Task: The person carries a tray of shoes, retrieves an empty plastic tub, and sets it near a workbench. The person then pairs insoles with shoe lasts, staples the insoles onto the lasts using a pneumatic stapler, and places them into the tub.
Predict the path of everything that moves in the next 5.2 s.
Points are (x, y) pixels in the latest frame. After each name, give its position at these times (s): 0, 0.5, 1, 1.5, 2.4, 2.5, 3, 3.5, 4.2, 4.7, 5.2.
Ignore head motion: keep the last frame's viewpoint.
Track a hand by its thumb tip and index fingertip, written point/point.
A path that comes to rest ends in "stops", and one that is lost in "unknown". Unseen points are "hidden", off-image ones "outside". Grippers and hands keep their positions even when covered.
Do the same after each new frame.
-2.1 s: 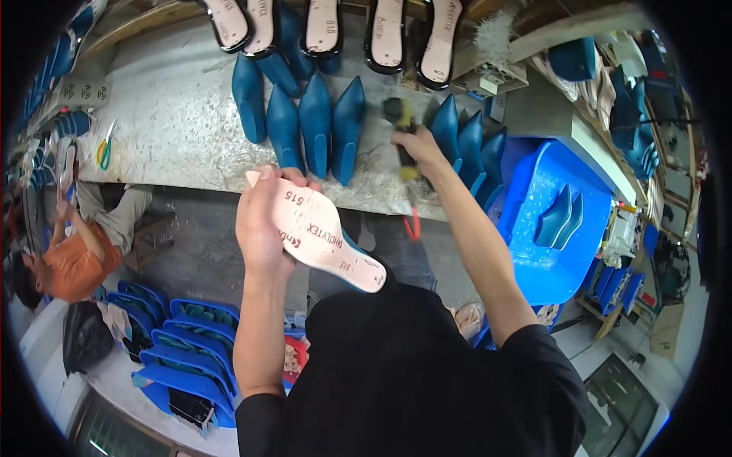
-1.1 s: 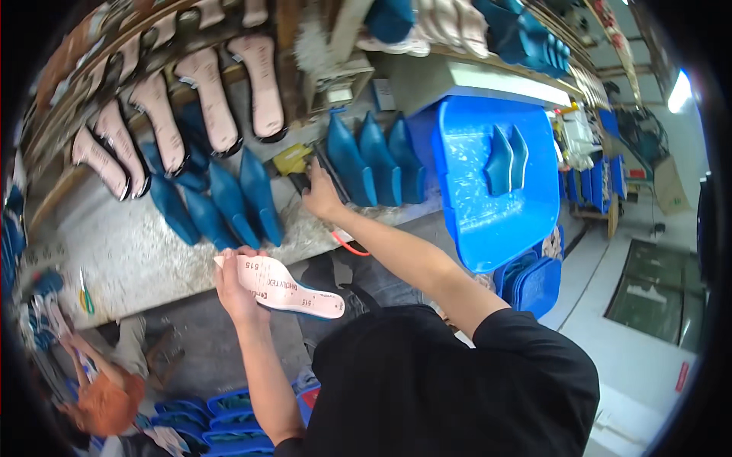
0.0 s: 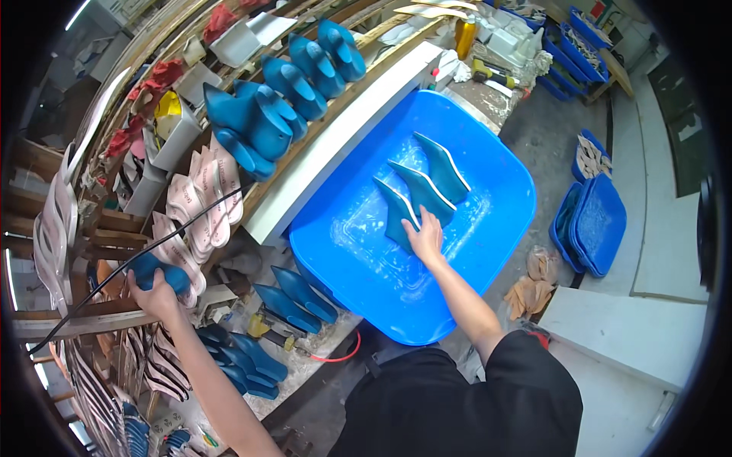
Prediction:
yellow pneumatic stapler: (265, 329) (265, 329) (265, 329) (265, 329) (265, 329) (265, 329) (265, 323) (267, 404) (261, 336) (269, 335) (277, 333)
blue shoe last: (158, 274) (227, 349) (258, 414) (267, 410) (251, 410) (251, 408) (281, 411) (284, 420) (311, 404) (393, 246) (380, 245)
pink insole: hidden (59, 174) (32, 176) (227, 413) (268, 431) (268, 428) (262, 428) (260, 418) (286, 402) (388, 236) (371, 213)
left hand: (155, 270)/(132, 266) (222, 406)/(199, 393) (201, 436)/(195, 418) (202, 419)/(201, 405) (219, 439)/(227, 435) (218, 433)/(226, 430) (217, 429)/(220, 427) (224, 418)/(230, 416) (237, 404)/(244, 402) (229, 272)/(211, 252) (301, 113)/(242, 90)
right hand: (403, 221)/(421, 207) (237, 408)/(213, 360) (38, 183)/(59, 125) outside/(227, 424) (298, 447)/(274, 422) (297, 445)/(270, 419) (270, 346)/(268, 322) (262, 427)/(259, 419) (274, 368)/(268, 344) (384, 277)/(394, 251) (375, 218)/(390, 197)

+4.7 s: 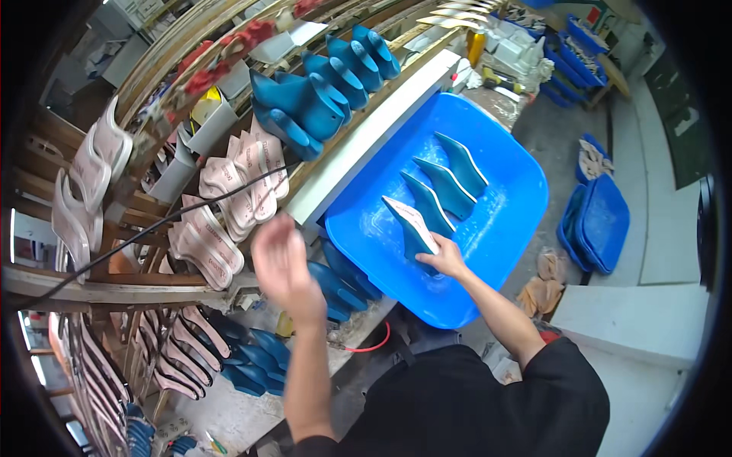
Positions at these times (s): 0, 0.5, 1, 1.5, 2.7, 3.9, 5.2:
yellow pneumatic stapler: (291, 335) (299, 333) (299, 333) (299, 333) (299, 333) (283, 364) hidden
pink insole: (413, 223) (394, 205) hidden hidden (411, 227) stops
blue shoe last: (281, 94) (280, 76) (322, 107) outside (234, 451) (256, 454) (352, 357)
pink insole: hidden hidden hidden (38, 293) (279, 439) (270, 441) (338, 326)
left hand: (288, 234)/(267, 216) (346, 100)/(288, 77) (311, 135)/(275, 107) outside/(201, 430) (230, 450)/(238, 444) (236, 436)/(241, 435) (254, 347)/(275, 325)
right hand: (415, 259)/(421, 235) (408, 200)/(418, 182) (349, 139)/(330, 138) (74, 350)/(50, 303) (317, 454)/(281, 424) (283, 377)/(284, 370) (380, 362)/(365, 322)

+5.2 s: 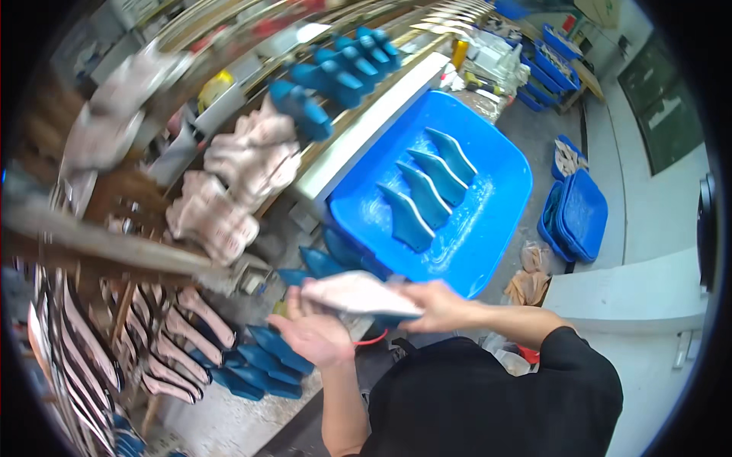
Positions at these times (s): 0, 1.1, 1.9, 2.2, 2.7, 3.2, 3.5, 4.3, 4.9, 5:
yellow pneumatic stapler: hidden hidden (277, 345) (277, 345) (277, 345) (277, 340) (286, 323) (281, 327) (287, 322) (287, 322)
pink insole: (358, 295) (455, 131) stops
blue shoe last: (300, 110) (323, 231) (283, 433) (289, 438) (261, 444) (305, 428) (302, 428) (302, 423) (383, 318) (394, 296)
pink insole: hidden hidden hidden (283, 429) (302, 447) (300, 438) (292, 436) (291, 428) (366, 295) (417, 208)
left hand: (273, 316)/(295, 291) (307, 268)/(268, 244) (230, 451)/(221, 441) (220, 433)/(233, 430) outside/(257, 456) (245, 434)/(250, 433) (246, 431)/(252, 431) (247, 420)/(254, 419) (292, 301)/(315, 284) (312, 276)/(332, 258)
right hand: (407, 325)/(388, 284) (411, 276)/(375, 211) unknown

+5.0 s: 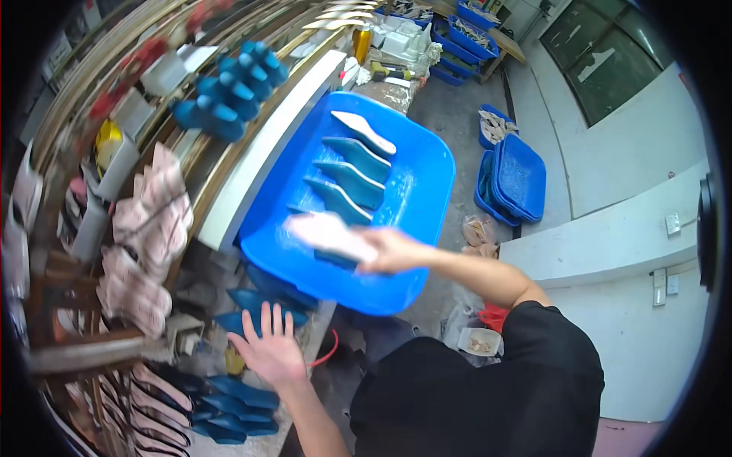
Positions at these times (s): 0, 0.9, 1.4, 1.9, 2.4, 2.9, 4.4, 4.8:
blue shoe last: (326, 334) (369, 163) stops
pink insole: (332, 235) (354, 175) (363, 153) stops
blue shoe last: (265, 63) (292, 44) outside outside outside outside outside (278, 446)
pink insole: hidden hidden hidden hidden outside outside outside (276, 455)
left hand: (235, 337)/(253, 309) (308, 323)/(294, 296) unknown
right hand: (364, 273)/(352, 234) (304, 39)/(307, 42) (103, 371)/(75, 299) unknown

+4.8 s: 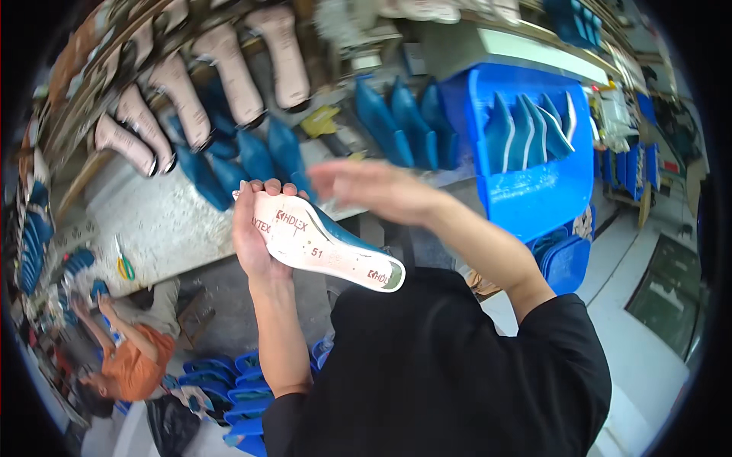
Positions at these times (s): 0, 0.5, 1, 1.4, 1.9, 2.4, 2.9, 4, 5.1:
yellow pneumatic stapler: (326, 127) (326, 127) (326, 127) (326, 127) (326, 127) (326, 127) (326, 127) (326, 127) (305, 221)
blue shoe last: (343, 232) (514, 185) (550, 157) hidden hidden hidden hidden hidden hidden
pink insole: (318, 242) (473, 192) (545, 142) (547, 112) (543, 124) stops
blue shoe last: (577, 23) (577, 23) (577, 23) (577, 23) (601, 54) (372, 244) (324, 249) (301, 181) (275, 265)
pink insole: hidden hidden hidden hidden hidden hidden hidden (384, 253) (256, 242)
left hand: (245, 186)/(261, 191) (498, 112)/(509, 127) (546, 93)/(536, 102) (525, 162)/(509, 148) (570, 151)/(558, 118) (205, 333)/(165, 133) (205, 262)/(189, 190) (290, 196)/(342, 197) (213, 199)/(225, 204)
right hand: (335, 187)/(319, 161) (544, 223)/(524, 194) (568, 176)/(574, 162) (570, 117)/(580, 110) (626, 80)/(617, 71) unknown

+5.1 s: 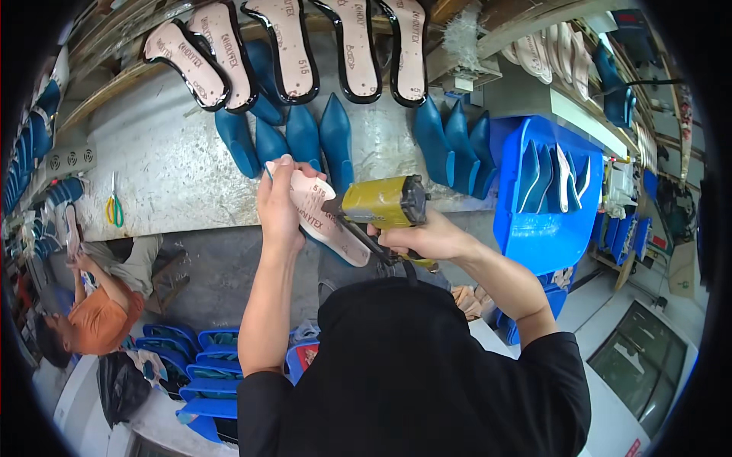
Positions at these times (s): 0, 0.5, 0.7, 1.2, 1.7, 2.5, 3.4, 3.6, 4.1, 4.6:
yellow pneumatic stapler: (381, 206) (387, 117) (387, 119) stops
blue shoe last: (320, 244) (366, 229) (383, 238) (549, 186) hidden hidden hidden hidden hidden hidden
pink insole: (320, 215) (342, 225) (380, 214) (558, 174) (550, 174) stops
blue shoe last: (606, 85) (606, 85) (606, 85) (606, 85) (602, 74) (547, 226) (457, 221) (464, 258) (455, 241) (361, 246)
pink insole: hidden hidden hidden hidden hidden hidden (581, 252) (575, 268) (501, 250) (344, 249)
left hand: (286, 155)/(296, 164) (304, 160)/(315, 169) (344, 150)/(356, 159) (551, 183)/(538, 172) (563, 218)/(556, 198) (681, 289)/(688, 207) (549, 146)/(568, 176) (565, 181)/(572, 204) (443, 162)/(452, 176) (288, 187)/(298, 192)
right hand: (381, 238)/(370, 228) (382, 137)/(408, 107) (416, 156)/(428, 130) (553, 198)/(565, 191) (637, 106)/(639, 107) unknown

